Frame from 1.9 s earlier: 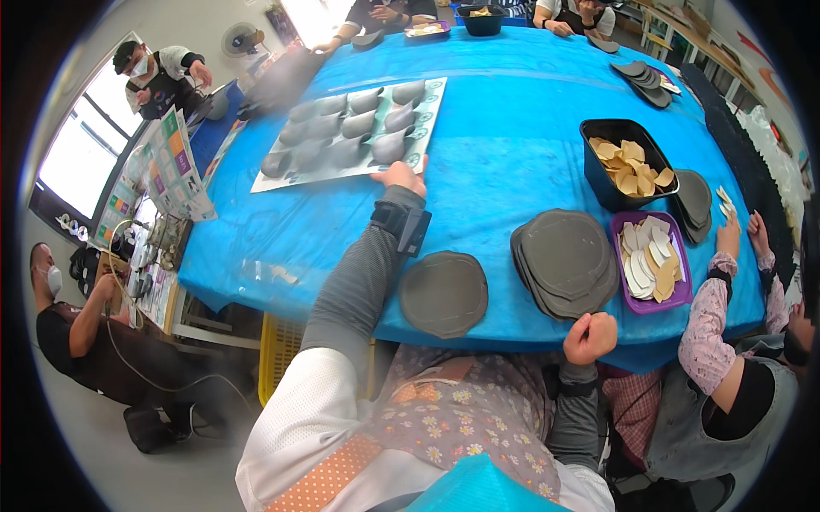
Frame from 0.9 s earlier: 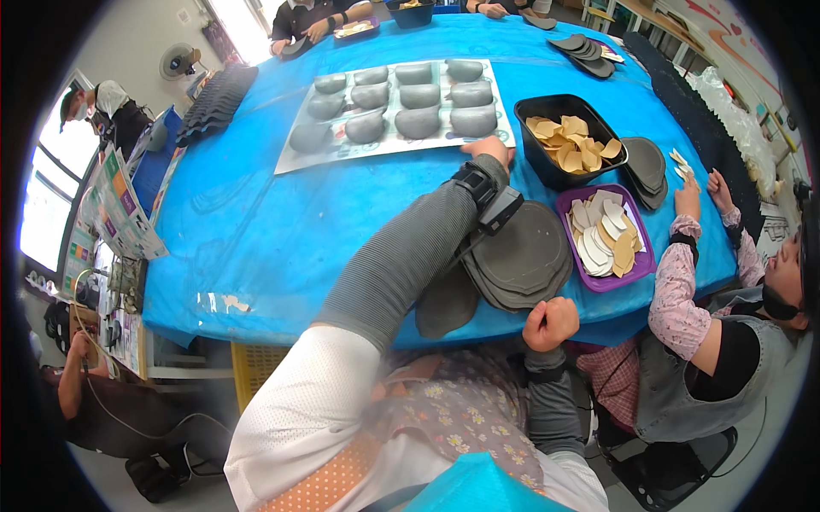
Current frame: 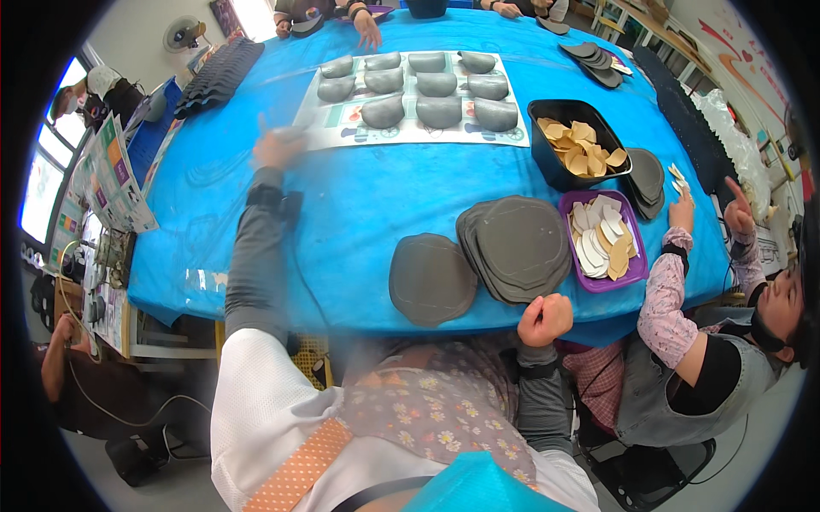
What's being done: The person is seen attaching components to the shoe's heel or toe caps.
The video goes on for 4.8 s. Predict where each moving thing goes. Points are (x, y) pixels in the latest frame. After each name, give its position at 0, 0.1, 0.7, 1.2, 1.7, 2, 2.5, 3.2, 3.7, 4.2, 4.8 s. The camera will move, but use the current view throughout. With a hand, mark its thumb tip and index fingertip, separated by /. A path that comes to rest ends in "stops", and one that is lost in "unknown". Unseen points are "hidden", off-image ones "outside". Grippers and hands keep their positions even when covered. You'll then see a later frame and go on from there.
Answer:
curved gray toe cap: (292, 137) (255, 157) (214, 197) stops
curved gray toe cap: (382, 111) (382, 111) (382, 111) (378, 69) (372, 69) (370, 68) (282, 146) (244, 182) stops
curved gray toe cap: (438, 113) (438, 113) (438, 113) (438, 113) (438, 113) (438, 113) (438, 113) (438, 113) (425, 72) (360, 129) (316, 207)
left hand: (306, 140)/(273, 114) (273, 157)/(237, 134) (322, 108)/(285, 86) (386, 76)/(339, 56) (386, 77)/(342, 59) (384, 78)/(338, 60) (295, 157)/(254, 123) (403, 90)/(368, 62) (426, 79)/(377, 58) (365, 137)/(327, 94) (324, 219)/(274, 165)

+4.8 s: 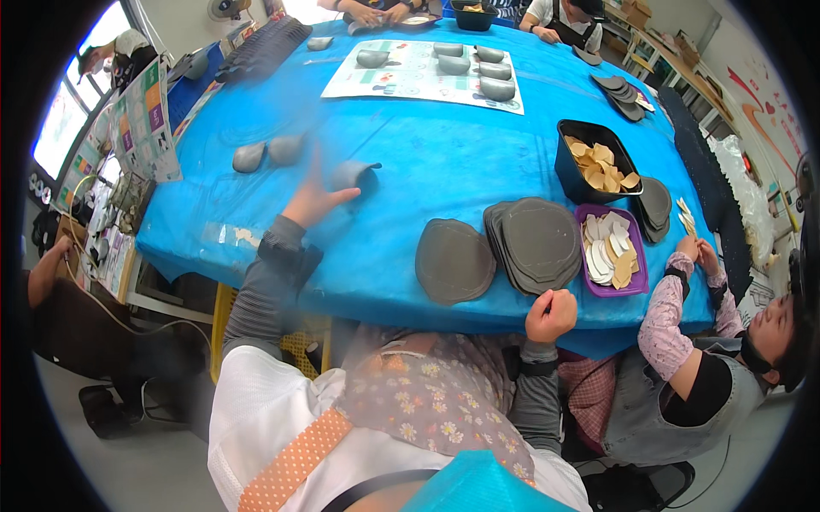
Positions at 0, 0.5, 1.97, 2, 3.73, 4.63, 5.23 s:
white and green printed sheet: (427, 73) (427, 73) (431, 73) (432, 74) (525, 98) stops
curved gray toe cap: (355, 178) (356, 182) (356, 182) (356, 182) (356, 182) (351, 175) (465, 301)
left hand: (359, 192)/(319, 134) (297, 174)/(294, 168) (330, 88)/(331, 90) (331, 88)/(333, 89) (371, 73)/(386, 57) (373, 186)/(336, 131) (444, 339)/(438, 251)
right hand: (551, 287)/(549, 299) (550, 288)/(549, 301) (547, 298)/(548, 307) (547, 298)/(548, 307) (547, 291)/(547, 302) (559, 310)/(552, 319) (511, 294)/(456, 269)

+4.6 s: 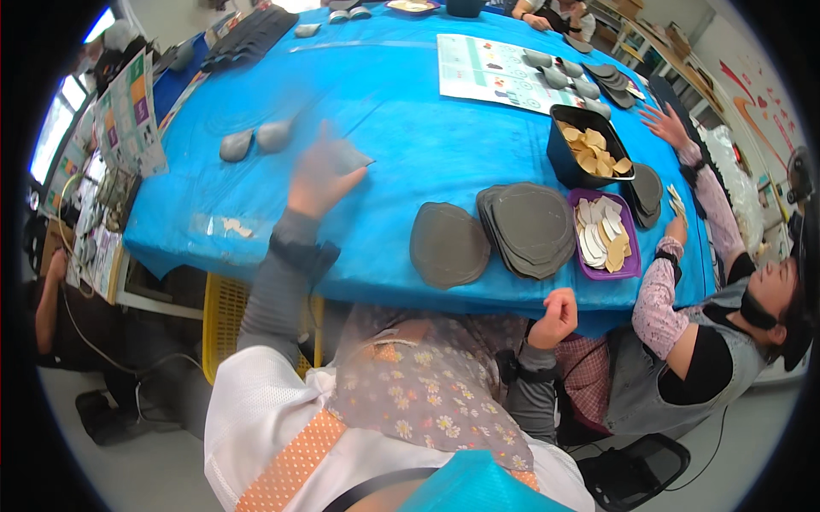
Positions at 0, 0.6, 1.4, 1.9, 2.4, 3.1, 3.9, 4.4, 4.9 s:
curved gray toe cap: (343, 160) (465, 284) (496, 275) (477, 284) (404, 230) (396, 232) stops
dark rounded leather piece: (450, 244) (450, 244) (439, 246) (387, 218) (395, 227) (400, 228) stops
left hand: (368, 170)/(330, 115) (447, 322)/(446, 232) (426, 217)/(414, 189) (364, 201)/(370, 177) (372, 197)/(389, 189) stops
right hand: (555, 292)/(549, 302) (512, 276)/(455, 252) (535, 283)/(502, 242) (511, 291)/(491, 238) (409, 255)/(444, 212) (408, 258)/(439, 212) unknown

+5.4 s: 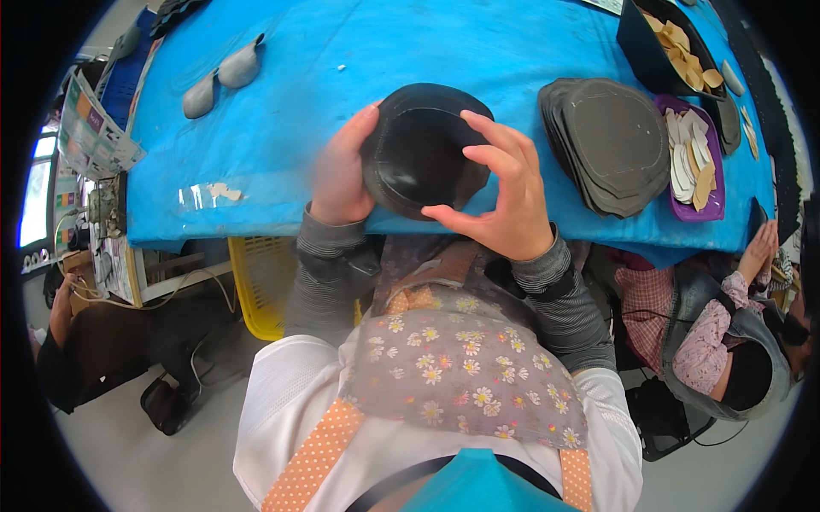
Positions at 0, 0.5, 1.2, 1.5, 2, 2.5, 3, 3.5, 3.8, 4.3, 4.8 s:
curved gray toe cap: (422, 155) (422, 154) (419, 160) (438, 169) (448, 164) (475, 101) (471, 122) stops
dark rounded leather piece: (425, 150) (427, 150) (421, 155) (440, 164) (451, 163) (478, 100) (473, 119) stops
left hand: (371, 108)/(403, 99) (371, 106)/(402, 97) (395, 124)/(401, 105) (407, 124)/(413, 102) (436, 106)/(449, 85) (459, 126)/(460, 77) (417, 69)/(454, 71) (450, 107)/(457, 83) (445, 96)/(450, 68) (448, 101)/(450, 58) (454, 97)/(443, 46)
right hand: (438, 201)/(471, 142) (432, 200)/(459, 151) (432, 201)/(457, 144) (467, 158)/(502, 106) (488, 147)/(480, 126) (509, 164)/(531, 124) (522, 141)/(515, 100) (498, 152)/(515, 99) (487, 161)/(511, 103) (478, 168)/(512, 107) (485, 162)/(515, 106)

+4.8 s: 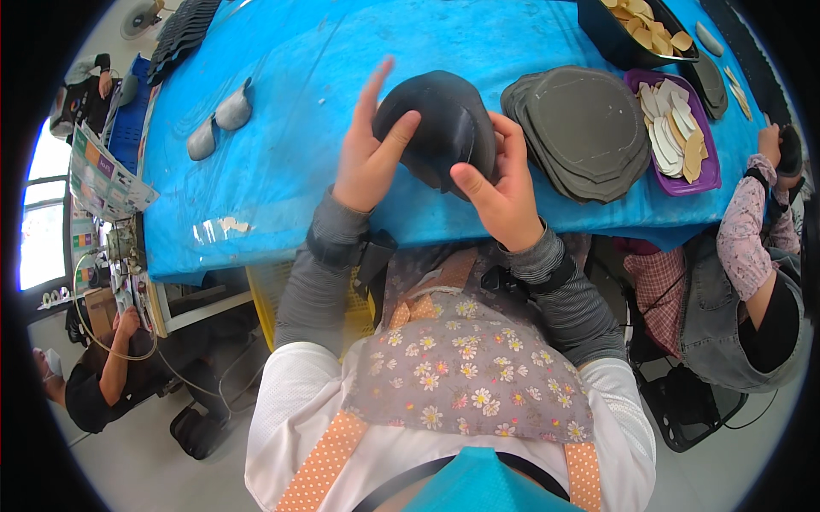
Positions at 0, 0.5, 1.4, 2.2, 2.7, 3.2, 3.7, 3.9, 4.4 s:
curved gray toe cap: (433, 134) (445, 129) (426, 141) (422, 134) (461, 113) (455, 129) (436, 138) (437, 127) (409, 183)
dark rounded leather piece: (436, 133) (448, 127) (424, 140) (427, 133) (463, 111) (456, 126) (438, 136) (439, 123) (409, 183)
left hand: (416, 114)/(401, 69) (425, 115)/(418, 94) (406, 114)/(402, 96) (401, 93)/(402, 86) (433, 106)/(418, 81) (428, 134)/(411, 111) (411, 139)/(401, 109) (370, 127)/(358, 86) (260, 95)/(207, 80)
right hand: (450, 170)/(474, 112) (476, 152)/(495, 101) (435, 185)/(464, 114) (473, 146)/(457, 147) (463, 138)/(457, 127) (466, 146)/(469, 118) (449, 161)/(457, 128) (455, 154)/(451, 138) (437, 166)/(434, 146)

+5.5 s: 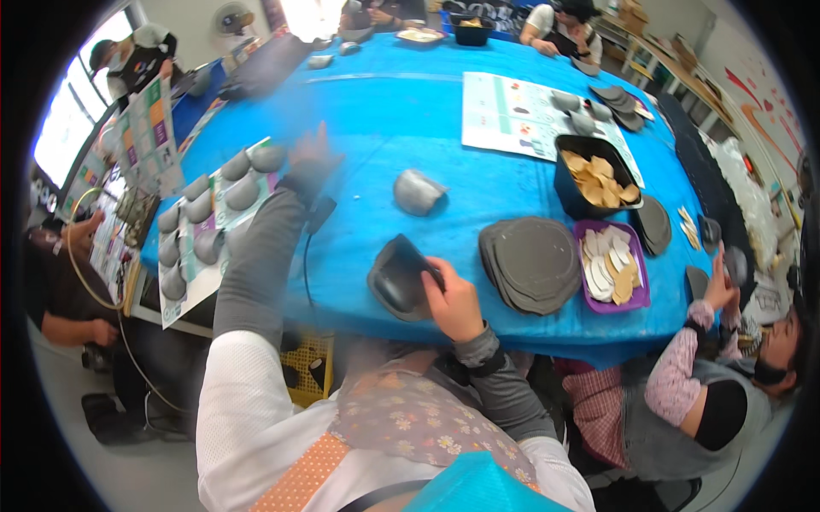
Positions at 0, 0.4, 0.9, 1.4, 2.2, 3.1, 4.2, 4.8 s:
curved gray toe cap: hidden hidden (288, 127) (437, 135) (482, 231) stops
curved gray toe cap: (404, 278) (402, 279) (402, 278) (403, 278) (393, 298) stops
dark rounded leather piece: (404, 278) (402, 279) (402, 278) (403, 278) (393, 298) stops
printed sheet with purple and orange patches: (211, 224) (211, 224) (211, 224) (211, 224) (211, 224) (214, 230) (267, 180) (357, 124)
left hand: (345, 155)/(324, 120) (295, 149)/(264, 126) (315, 132)/(288, 106) (448, 146)/(425, 98) (505, 235)/(513, 170) (202, 283)/(203, 280) (248, 223)/(250, 220) (338, 159)/(339, 155)
right hand: (426, 272)/(426, 257) (427, 272)/(427, 258) (426, 271)/(426, 257) (424, 273)/(425, 259) (415, 287)/(413, 274) stops

